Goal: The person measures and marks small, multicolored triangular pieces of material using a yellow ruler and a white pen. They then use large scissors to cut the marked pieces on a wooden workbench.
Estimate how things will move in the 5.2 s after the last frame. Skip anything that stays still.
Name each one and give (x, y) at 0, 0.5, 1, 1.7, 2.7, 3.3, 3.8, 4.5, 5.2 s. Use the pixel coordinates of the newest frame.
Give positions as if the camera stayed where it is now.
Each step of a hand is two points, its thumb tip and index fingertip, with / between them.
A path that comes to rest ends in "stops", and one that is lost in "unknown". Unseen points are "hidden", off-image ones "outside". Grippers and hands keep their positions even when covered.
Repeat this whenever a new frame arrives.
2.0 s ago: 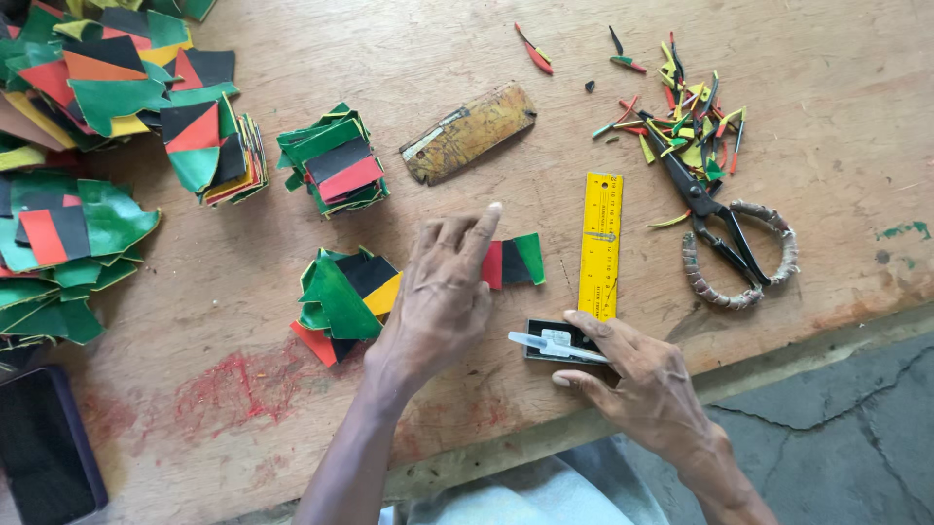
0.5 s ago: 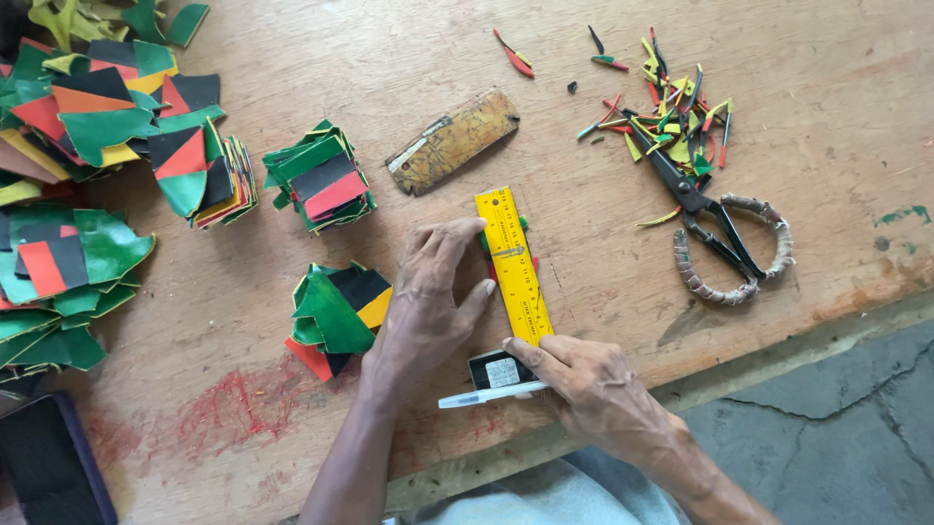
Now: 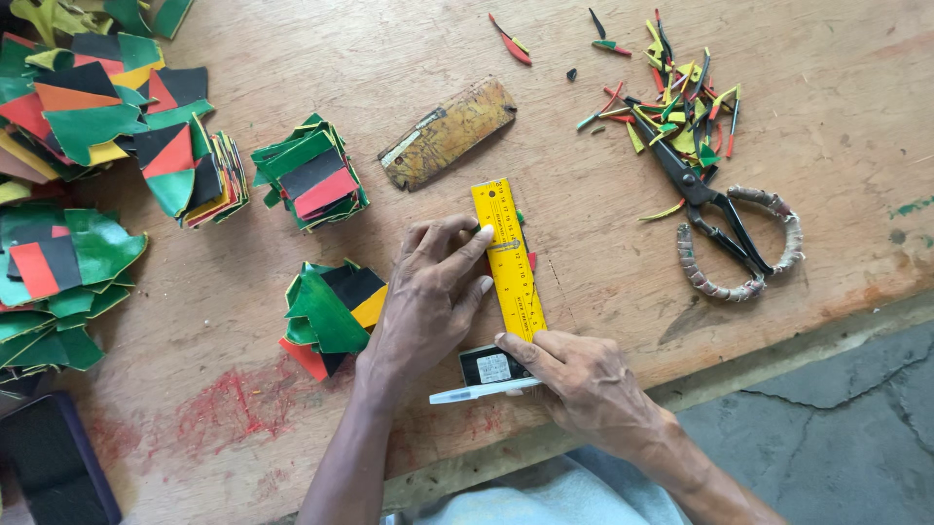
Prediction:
white pen: (485, 389) (489, 392) (492, 393) (492, 393) (492, 392) (649, 256) (603, 219) (612, 216) (600, 222)
left hand: (486, 288)/(490, 232) (485, 286)/(489, 236) (484, 287)/(490, 239) (485, 286)/(493, 237) (511, 294)/(490, 234) stops
right hand: (541, 379)/(502, 334) (546, 383)/(503, 336) (549, 383)/(505, 337) (545, 383)/(505, 337) (536, 391)/(505, 337) (574, 253)/(566, 241) (586, 240)/(581, 242) (547, 219)/(546, 210) (534, 226)/(534, 224)

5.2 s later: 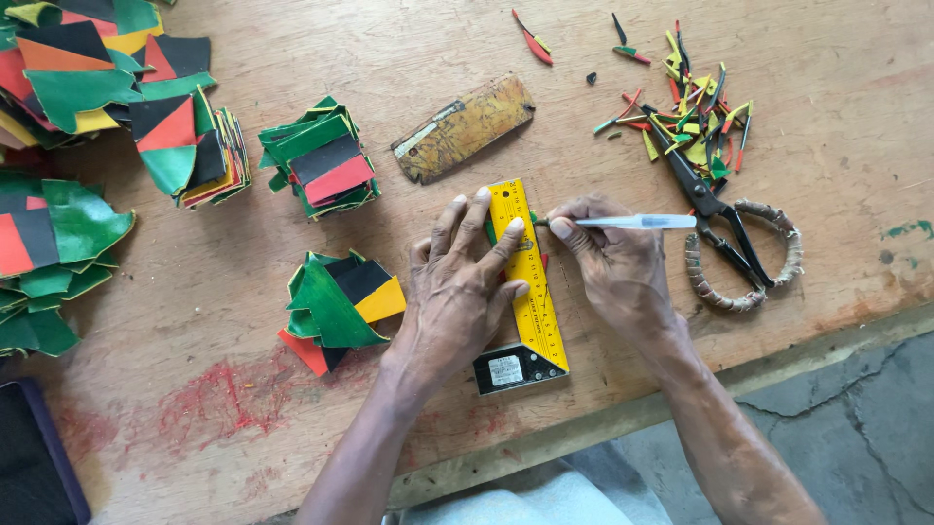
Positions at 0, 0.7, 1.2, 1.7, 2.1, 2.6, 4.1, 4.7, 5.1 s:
yellow try-square ruler: (525, 276) (526, 274) (527, 277) (603, 276) (596, 277) (600, 281) (609, 274) (628, 274) (593, 272)
white pen: (620, 222) (633, 267) (510, 371) (572, 394) (554, 384) (560, 380) (562, 336) (578, 360) (554, 398)
green, black and red striped piece: (514, 244) (514, 241) (517, 242) (517, 244) (516, 249) (464, 236) (336, 161) stops
pointed green, black and yellow piece: (353, 296) (353, 296) (353, 296) (353, 296) (353, 296) (353, 296) (394, 300) (495, 257) (497, 258)
left hand: (522, 290)/(520, 224) (521, 288)/(519, 225) (513, 270)/(507, 211) (515, 289)/(488, 207) (518, 294)/(491, 221) (465, 286)/(421, 202) (364, 324)/(358, 298) (485, 325)/(470, 216) (486, 319)/(463, 220)
right hand: (553, 223)/(552, 221) (567, 265)/(565, 256) (536, 413)/(523, 333) (563, 381)/(572, 328) (550, 383)/(564, 331) (562, 384)/(565, 331) (564, 379)/(572, 317) (585, 378)/(592, 321) (592, 373)/(565, 328)

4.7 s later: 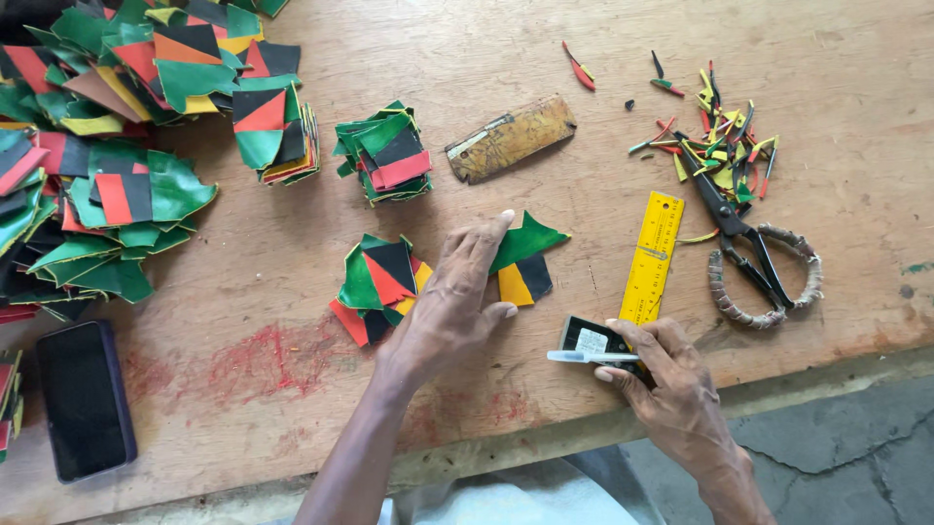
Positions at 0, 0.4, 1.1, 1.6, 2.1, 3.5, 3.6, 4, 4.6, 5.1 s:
yellow try-square ruler: (647, 280) (614, 276) (531, 282) (534, 279) (536, 281) (537, 279) (537, 277) (537, 279) stops
white pen: (594, 357) (569, 390) (509, 410) (512, 408) (512, 409) (516, 410) (516, 410) (550, 375) (620, 236) (609, 243)
pointed green, black and yellow piece: (522, 257) (524, 257) (540, 251) stops
left hand: (511, 312)/(508, 210) (512, 308)/(501, 214) (508, 295)/(519, 240) (506, 293)/(522, 241) (508, 292)/(521, 239) (522, 296)/(521, 242) (531, 300)/(520, 240) (530, 299)/(520, 237) stops
right hand: (600, 375)/(610, 321) (606, 371)/(585, 323) (550, 383)/(520, 340) (556, 382)/(524, 339) (549, 384)/(522, 337) (552, 388)/(522, 335) (549, 387)/(523, 336) (558, 363)/(547, 341) (560, 230)/(557, 221) (553, 237)/(550, 227)

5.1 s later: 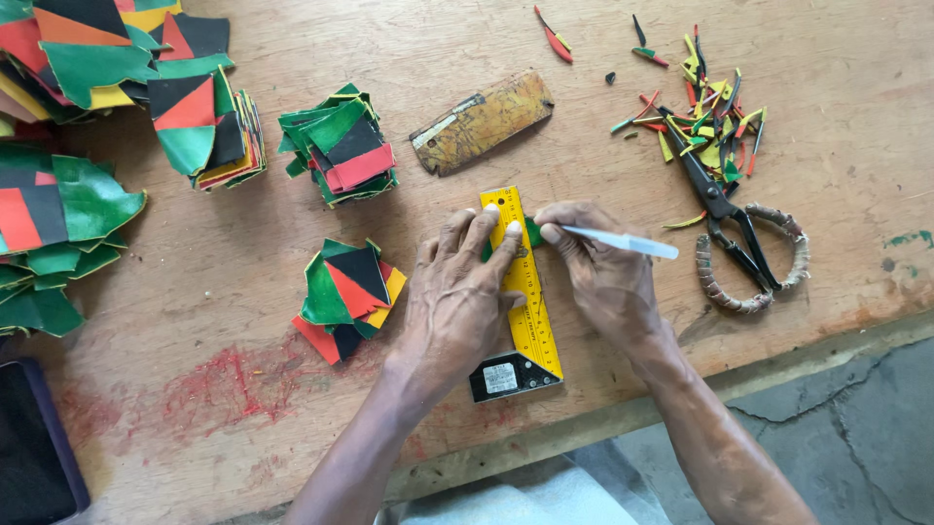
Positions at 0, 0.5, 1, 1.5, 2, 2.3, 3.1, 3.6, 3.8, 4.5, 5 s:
yellow try-square ruler: (524, 283) (524, 285) (585, 260) (647, 258) (644, 258) (628, 262) (533, 280) (529, 280) stops
white pen: (607, 238) (508, 369) (591, 352) (609, 358) (617, 371) (595, 402) (524, 424) (518, 424) (509, 419) stops
pointed green, black and yellow piece: (530, 239) (538, 246) (531, 269) (551, 268) (526, 249) (524, 250) (526, 257) (539, 251) stops
left hand: (522, 303)/(512, 227) (518, 303)/(492, 210) (504, 307)/(472, 230) (490, 306)/(543, 257) (509, 295)/(512, 222) (505, 304)/(507, 241) (480, 300)/(504, 230) (489, 292)/(517, 227) stops
right hand: (545, 232)/(542, 221) (535, 391)/(520, 336) (591, 381)/(593, 310) (606, 368)/(611, 312) (624, 364)/(619, 313) (608, 366)/(600, 319) (544, 400)/(524, 346) (544, 392)/(519, 346) (537, 391)/(515, 343) (522, 387)/(512, 339) (528, 386)/(514, 339)

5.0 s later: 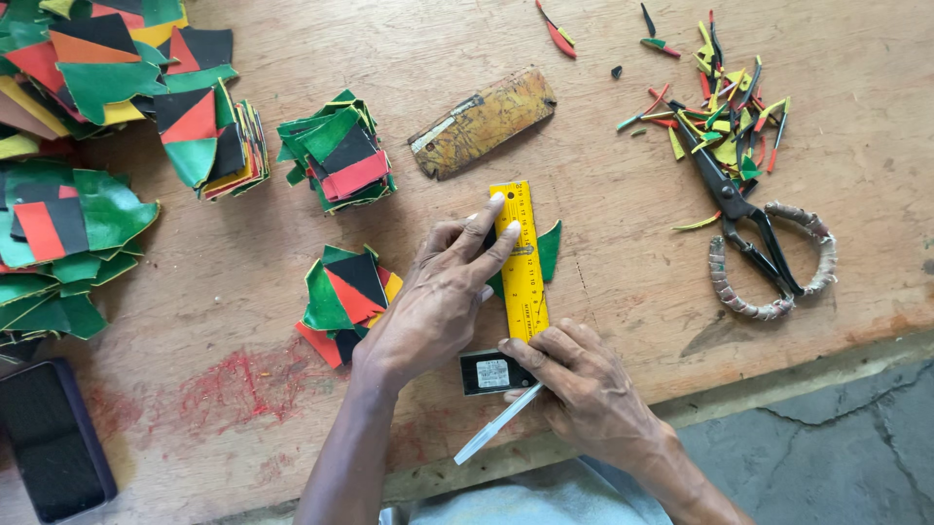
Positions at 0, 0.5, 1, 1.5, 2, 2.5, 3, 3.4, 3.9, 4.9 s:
white pen: (499, 421) (499, 422) (496, 423) (499, 422) (499, 422) (500, 422) (500, 423) (700, 308) (635, 259) (487, 381)
left hand: (480, 298)/(515, 231) (481, 294)/(518, 230) (482, 294)/(519, 229) (486, 294)/(517, 230) (487, 296)/(517, 230) (483, 296)/(517, 230) (518, 283)/(517, 232) (522, 291)/(515, 235) (522, 293)/(513, 236) (469, 251)/(484, 200)
right hand: (522, 393)/(507, 345) (511, 398)/(505, 345) (508, 399)/(502, 344) (517, 396)/(504, 343) (517, 397)/(504, 344) (518, 398)/(504, 344) (515, 399)/(503, 344) (614, 289)/(587, 272) (556, 252)/(557, 240) (507, 401)/(504, 345)

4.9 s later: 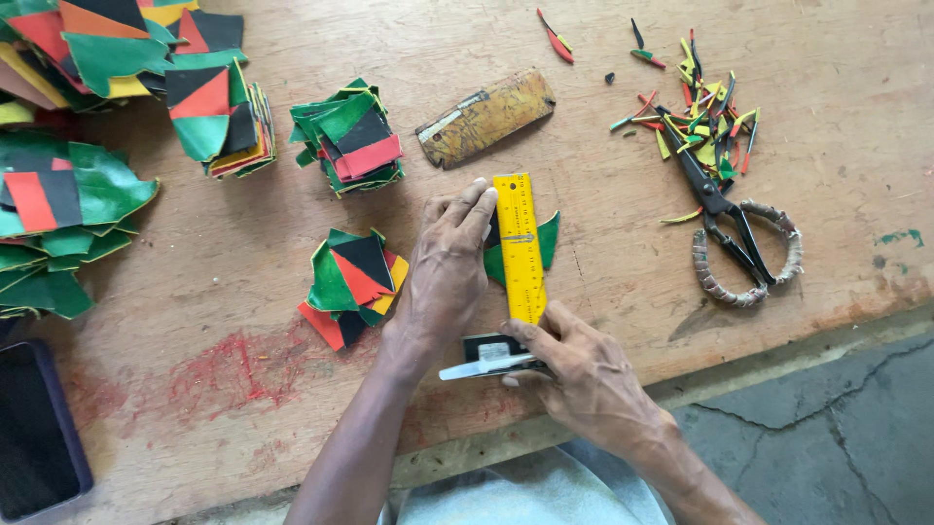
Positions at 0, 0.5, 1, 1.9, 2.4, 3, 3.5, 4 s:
yellow try-square ruler: (522, 267) (608, 271) (637, 260) (623, 257) (616, 255) (614, 252) (611, 253) (609, 274)
white pen: (492, 365) (574, 390) (588, 363) (569, 358) (565, 357) (563, 355) (561, 355) (521, 137)
pointed green, black and yellow piece: (525, 248) (554, 236) (551, 227) (420, 101) (350, 127) stops
green and black piece with red triangle: (353, 271) (353, 271) (353, 271) (353, 271) (353, 271) (410, 256) (491, 262) (494, 240)
left hand: (474, 240)/(490, 191) (527, 282)/(500, 220) (508, 269)/(492, 246) (366, 171)/(360, 156) (321, 190)/(291, 163) (424, 304)/(383, 198) (493, 301)/(455, 200) (494, 253)/(474, 235)
right hand: (512, 383)/(508, 329) (596, 374)/(584, 323) (607, 366)/(607, 310) (574, 357)/(584, 303) (570, 355)/(577, 300) (563, 349)/(576, 296) (563, 352)/(574, 297) (550, 102)/(520, 88)

